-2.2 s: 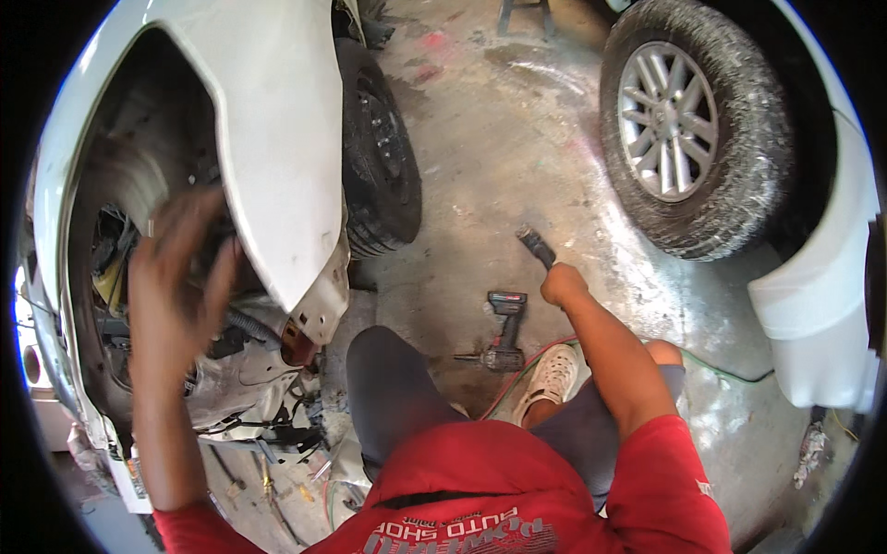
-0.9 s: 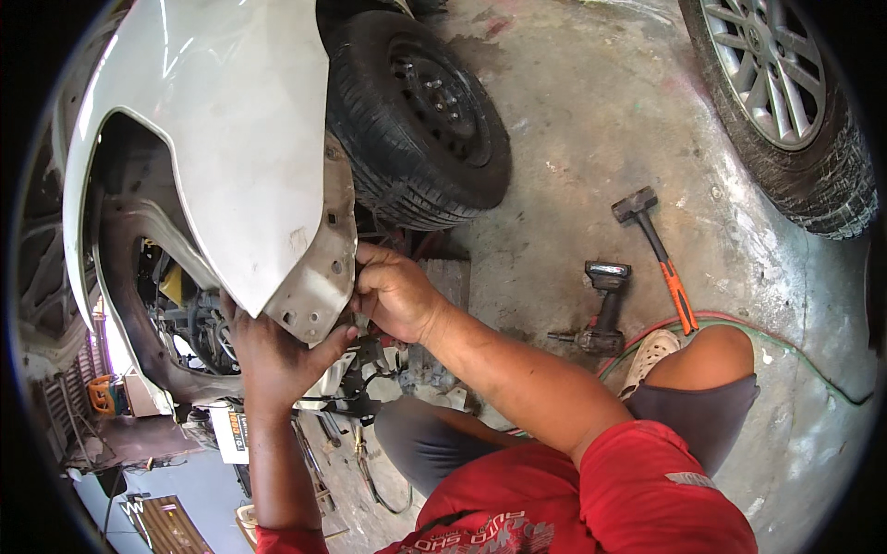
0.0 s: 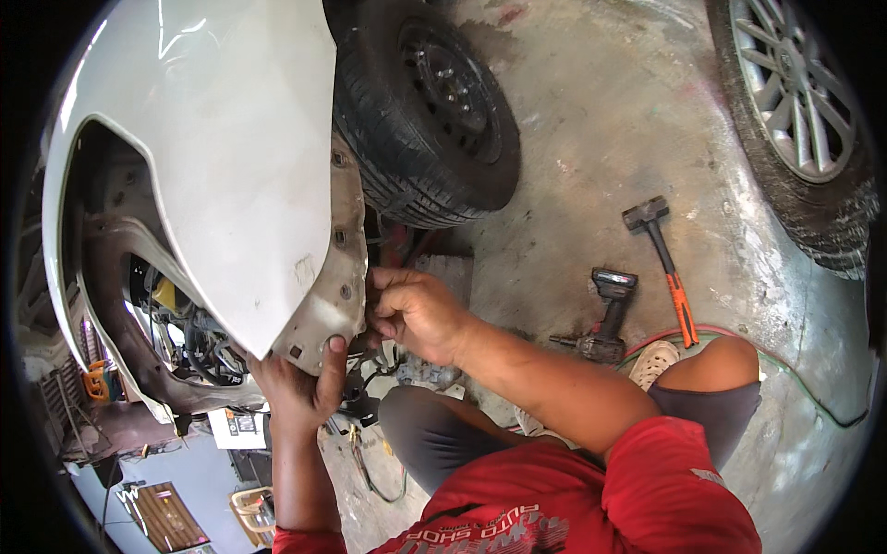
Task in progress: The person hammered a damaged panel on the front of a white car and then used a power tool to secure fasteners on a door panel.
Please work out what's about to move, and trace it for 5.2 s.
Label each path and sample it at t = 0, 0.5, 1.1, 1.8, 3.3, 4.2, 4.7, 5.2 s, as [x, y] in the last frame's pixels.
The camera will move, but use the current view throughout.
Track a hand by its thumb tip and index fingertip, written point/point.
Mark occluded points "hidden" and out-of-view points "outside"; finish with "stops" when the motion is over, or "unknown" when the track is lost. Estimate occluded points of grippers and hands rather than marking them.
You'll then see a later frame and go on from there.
white front fender panel: [222, 118] [232, 122] [216, 120] [204, 41] [179, 78] [120, 67] [139, 70] [178, 145]
left hand: [334, 336]/[309, 314] [316, 343]/[299, 319] [328, 350]/[295, 312] [330, 343]/[301, 306] [333, 335]/[315, 309] [352, 331]/[331, 309] [359, 333]/[337, 313] [340, 340]/[316, 307]
right hand: [377, 305]/[347, 291] [353, 301]/[339, 298] [386, 254]/[390, 250] [355, 306]/[353, 277] [364, 289]/[378, 279] [372, 272]/[394, 269] [390, 270]/[405, 271] [420, 264]/[444, 266]

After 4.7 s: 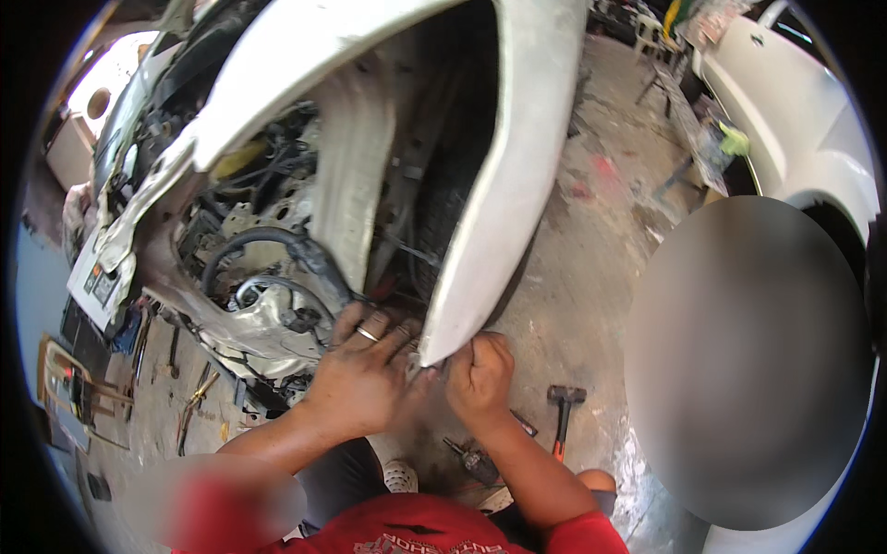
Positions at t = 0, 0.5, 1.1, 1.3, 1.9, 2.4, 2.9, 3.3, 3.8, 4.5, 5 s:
cordless impact wrench: [485, 456] [485, 456] [489, 448] [488, 451] [506, 411] [540, 394] [549, 398] [546, 400] [539, 399] [531, 393] [533, 393]
white front fender panel: [534, 55] [476, 151] [441, 177] [453, 143] [468, 138] [451, 172] [432, 183] [428, 183] [433, 172] [440, 156] [435, 156]
left hand: [426, 375]/[412, 347] [411, 371]/[409, 334] [409, 372]/[409, 335] [407, 369]/[406, 331] [410, 370]/[405, 336] [415, 362]/[413, 334] [410, 382]/[407, 317] [411, 372]/[419, 311] unknown
right hand: [455, 342]/[460, 349] [464, 348]/[468, 357] [479, 451]/[485, 443] [481, 455]/[482, 447] [513, 439]/[516, 398] [522, 425]/[534, 378] [536, 431]/[537, 367] [533, 432]/[539, 373] [524, 433]/[535, 373] stops

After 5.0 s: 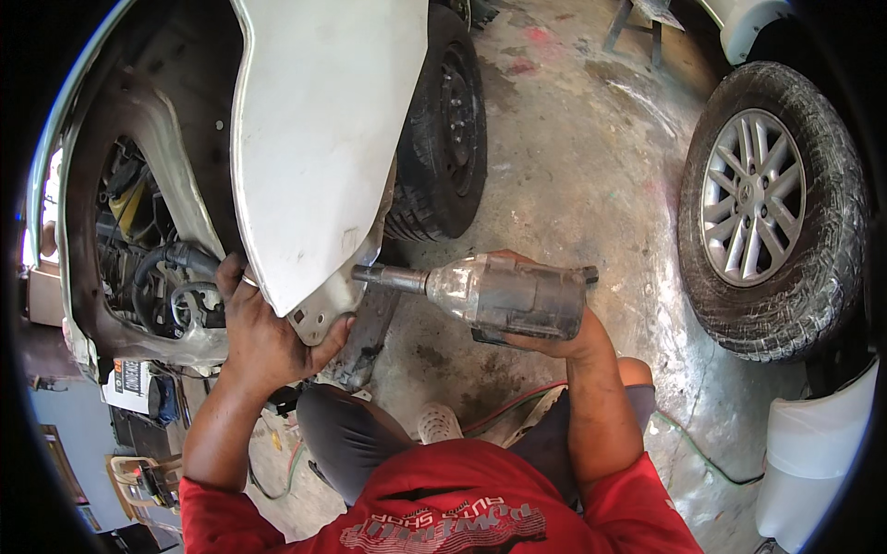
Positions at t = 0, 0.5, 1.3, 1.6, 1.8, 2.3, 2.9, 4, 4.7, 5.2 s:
orange-handled sledge hammer: [590, 278] [590, 278] [590, 278] [590, 278] [590, 278] [581, 296] [505, 249] [496, 91] hidden hidden
cordless impact wrench: [506, 296] [503, 292] [496, 327] [485, 356] [481, 351] [489, 352] stops
white front fender panel: [326, 90] [305, 31] [274, 97] [238, 116] [228, 122] [213, 164] [275, 95] [310, 1] stops
left hand: [339, 320]/[317, 255] [333, 324]/[308, 260] [253, 310]/[207, 239] [236, 301]/[206, 253] [221, 312]/[191, 263] [218, 339]/[193, 303] [279, 334]/[254, 291] [527, 182]/[504, 168] outside outside
right hand: [501, 346]/[486, 273] [495, 340]/[472, 272] [491, 337]/[485, 309] [471, 367]/[463, 352] [488, 342]/[487, 324] [575, 334]/[586, 331] [493, 288]/[488, 274] [750, 254]/[726, 239] [711, 81]/[703, 84] [670, 10]/[667, 15]

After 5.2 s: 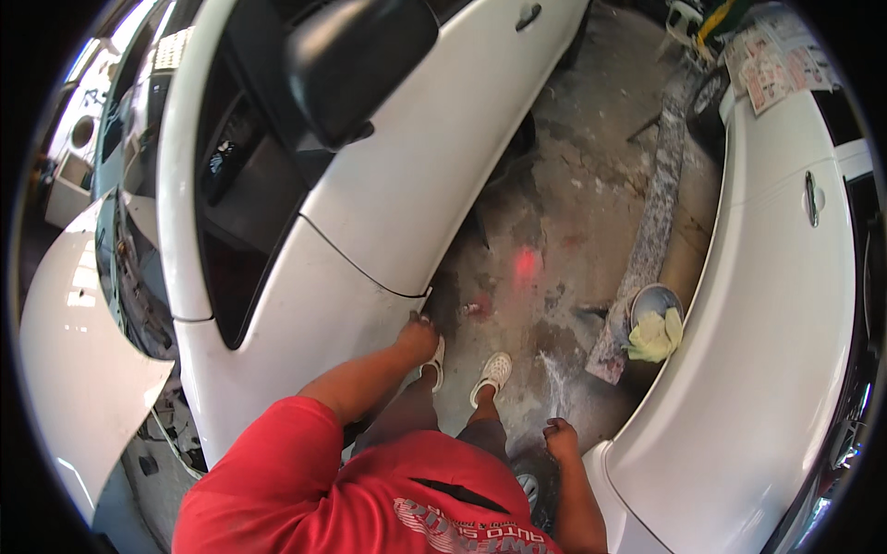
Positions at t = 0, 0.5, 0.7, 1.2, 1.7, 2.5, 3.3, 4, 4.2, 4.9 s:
white front fender panel: [284, 353] [284, 353] [284, 353] [284, 353] [284, 353] [284, 353] [299, 393] [308, 396] [279, 390] [292, 373]
left hand: [428, 346]/[425, 336] [399, 328]/[401, 310] [395, 329]/[403, 310] [391, 326]/[399, 310] [385, 324]/[393, 306] [402, 341]/[407, 319] [362, 406]/[376, 401] [357, 410]/[359, 391] [357, 405]/[358, 387] [385, 359]/[385, 343]
right hand: [546, 431]/[548, 424] [501, 470]/[507, 466] [510, 456]/[513, 450] [505, 452]/[506, 445] [508, 445]/[512, 440] [531, 443]/[536, 436] [578, 362]/[582, 353] [372, 271]/[371, 250] [363, 269]/[359, 250] [361, 255]/[362, 243]

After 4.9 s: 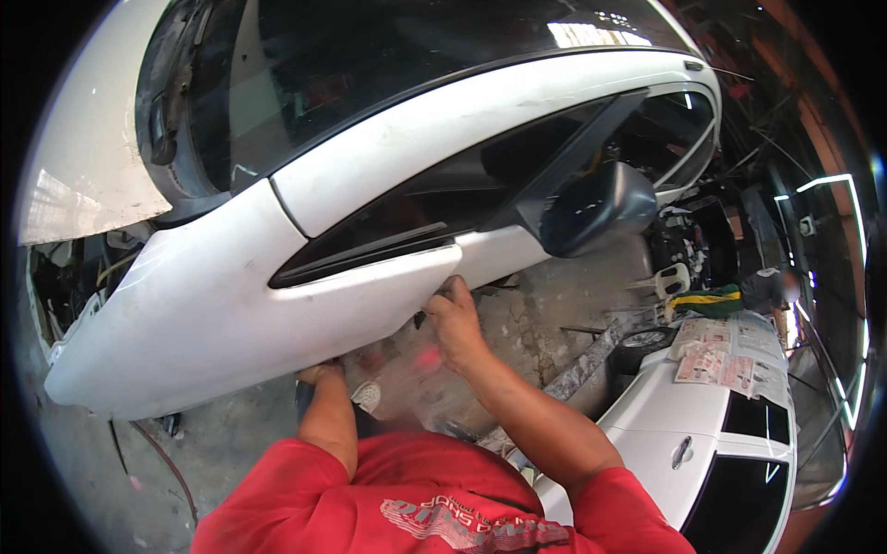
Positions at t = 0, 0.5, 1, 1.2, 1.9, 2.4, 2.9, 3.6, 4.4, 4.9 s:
white front fender panel: [229, 319] [222, 316] [219, 320] [223, 323] [234, 333] [239, 338] [537, 294] [395, 323] [370, 327] [337, 328]
left hand: [289, 358]/[294, 341] [280, 374]/[300, 363] [278, 381]/[296, 373] [278, 379]/[294, 372] [279, 368]/[293, 356] [276, 380]/[293, 372] [316, 406]/[314, 393] [326, 317]/[351, 302] [331, 299]/[350, 292] [327, 295]/[349, 287]
right hand: [423, 296]/[425, 285] [453, 266]/[433, 277] [445, 259]/[426, 282] [441, 256]/[427, 280] [450, 253]/[429, 277] [437, 260]/[421, 280] [387, 310]/[408, 301] [380, 325]/[400, 309] [374, 321]/[388, 303] [377, 339]/[393, 326]

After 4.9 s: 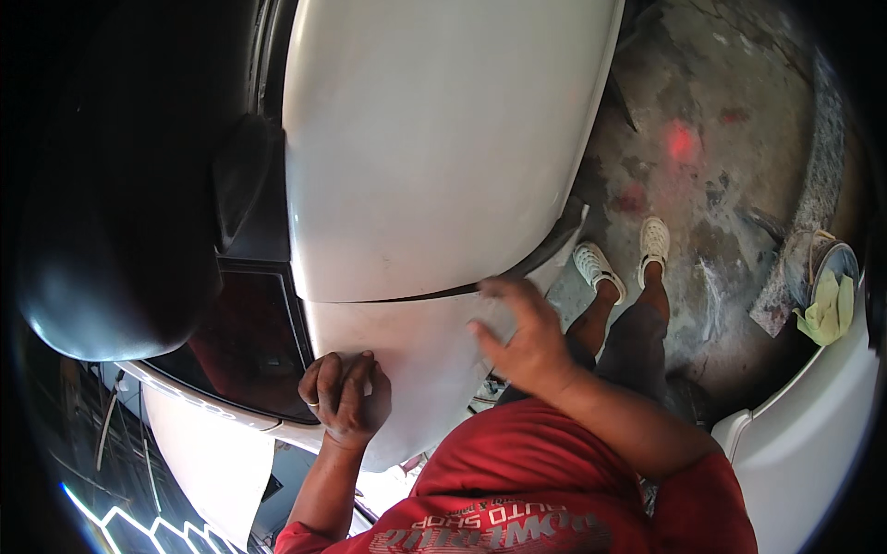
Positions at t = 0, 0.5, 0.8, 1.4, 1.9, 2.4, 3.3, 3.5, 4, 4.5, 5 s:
white front fender panel: [402, 381] [406, 378] [375, 383] [373, 390] [389, 387] [386, 384] [389, 387] [386, 384] [390, 383] [381, 391] [334, 454]
left hand: [368, 370]/[365, 358] [350, 403]/[345, 386] [310, 422]/[215, 412] [314, 421]/[228, 413] [263, 428]/[225, 401] [262, 422]/[224, 398] [264, 425]/[226, 398] [262, 422]/[224, 397] [260, 423]/[220, 397] [269, 420]/[224, 398] [263, 404]/[241, 386]
right hand: [483, 319]/[496, 282] [563, 239]/[558, 257] [551, 244]/[525, 255] [549, 246]/[523, 244] [547, 254]/[519, 253] [550, 257]/[527, 261] [549, 257]/[524, 260] [547, 254]/[523, 257] [547, 258]/[525, 262] [549, 258]/[525, 266] [578, 262]/[589, 266]

